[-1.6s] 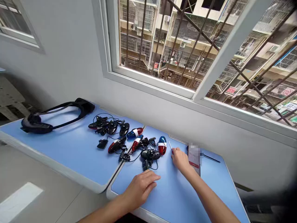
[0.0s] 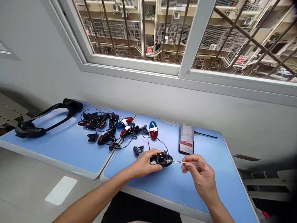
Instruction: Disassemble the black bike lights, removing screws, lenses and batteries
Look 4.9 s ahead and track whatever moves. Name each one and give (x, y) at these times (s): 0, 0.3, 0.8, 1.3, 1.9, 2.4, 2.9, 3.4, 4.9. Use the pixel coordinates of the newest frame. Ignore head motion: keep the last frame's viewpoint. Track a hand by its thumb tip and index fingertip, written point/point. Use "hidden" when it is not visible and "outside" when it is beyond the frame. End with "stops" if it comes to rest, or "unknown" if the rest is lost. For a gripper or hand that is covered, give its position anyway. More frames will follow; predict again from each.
small screwdriver with clear and red handle: (187, 162) (176, 164) (176, 167) (172, 162) (165, 162) (155, 157) (162, 153) (159, 156) (157, 156)
black bike light body: (161, 160) (160, 165) (160, 169) (161, 168) (155, 165) (150, 162) stops
left hand: (162, 167)/(166, 155) (158, 173)/(162, 158) (158, 175)/(165, 163) (159, 175)/(165, 162) (153, 171)/(160, 159) (148, 169)/(153, 159) stops
right hand: (186, 160)/(185, 161) (171, 161)/(173, 164) (171, 165)/(174, 171) (168, 163)/(168, 167) (164, 166)/(165, 168) (156, 154)/(155, 156) (159, 155)/(161, 151) (159, 156)/(159, 157) (159, 154)/(153, 147)

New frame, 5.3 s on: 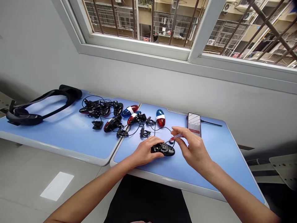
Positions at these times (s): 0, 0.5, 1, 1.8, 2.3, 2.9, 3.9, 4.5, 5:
small screwdriver with clear and red handle: (174, 138) (186, 139) (192, 142) (183, 144) (185, 144) (184, 143) (183, 141) (183, 144) (184, 141)
black wired handlebar switch: (145, 133) (151, 136) (149, 129) stops
left hand: (164, 154)/(166, 143) (152, 140)/(158, 134) (166, 160)/(161, 142) (160, 154)/(165, 142) stops
right hand: (177, 137)/(170, 129) (188, 138)/(187, 130) (196, 142)/(196, 135) (191, 145)/(179, 142) (191, 144)/(184, 145) (186, 141)/(185, 132) (188, 139)/(182, 140) (183, 142)/(181, 138) (188, 140)/(184, 134)

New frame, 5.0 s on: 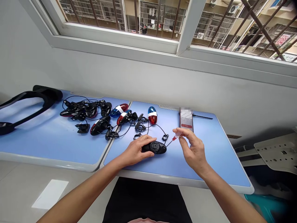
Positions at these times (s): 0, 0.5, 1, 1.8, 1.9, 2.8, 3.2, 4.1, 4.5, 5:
small screwdriver with clear and red handle: (175, 138) (175, 139) (175, 139) (178, 139) (179, 138) (154, 137) (153, 136) (148, 136) (152, 138) (150, 133)
left hand: (152, 153)/(158, 139) (152, 153)/(155, 139) (153, 153)/(155, 141) (154, 153)/(153, 141) stops
right hand: (179, 136)/(175, 130) (178, 137)/(177, 133) (177, 139)/(176, 133) (182, 138)/(179, 135) (186, 138)/(183, 134) (160, 138)/(154, 134) (156, 137)/(151, 132) (155, 133)/(141, 127) (155, 132)/(151, 114) (152, 132)/(150, 129)

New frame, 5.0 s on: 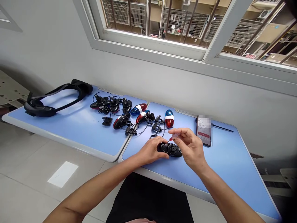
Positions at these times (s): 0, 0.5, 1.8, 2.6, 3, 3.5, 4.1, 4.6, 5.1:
small screwdriver with clear and red handle: (173, 138) (173, 138) (173, 136) (183, 139) (178, 139) stops
right hand: (174, 137)/(172, 133) (176, 136)/(172, 130) (178, 135)/(171, 130) (187, 137)/(182, 133) (184, 137)/(180, 133) stops

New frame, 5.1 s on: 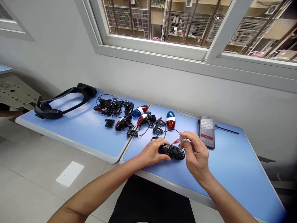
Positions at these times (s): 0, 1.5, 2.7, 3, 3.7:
small screwdriver with clear and red handle: (178, 141) (175, 139) (178, 136) (187, 138) (205, 154)
right hand: (184, 139)/(179, 135) (176, 137)/(173, 130) (179, 134)/(180, 125) (190, 138)/(193, 129) (208, 157)/(213, 148)

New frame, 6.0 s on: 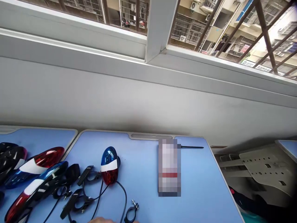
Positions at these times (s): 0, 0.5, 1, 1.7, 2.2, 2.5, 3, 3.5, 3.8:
black bike light body: hidden hidden (107, 217) (106, 222) outside (99, 222) outside (87, 216) (97, 209)

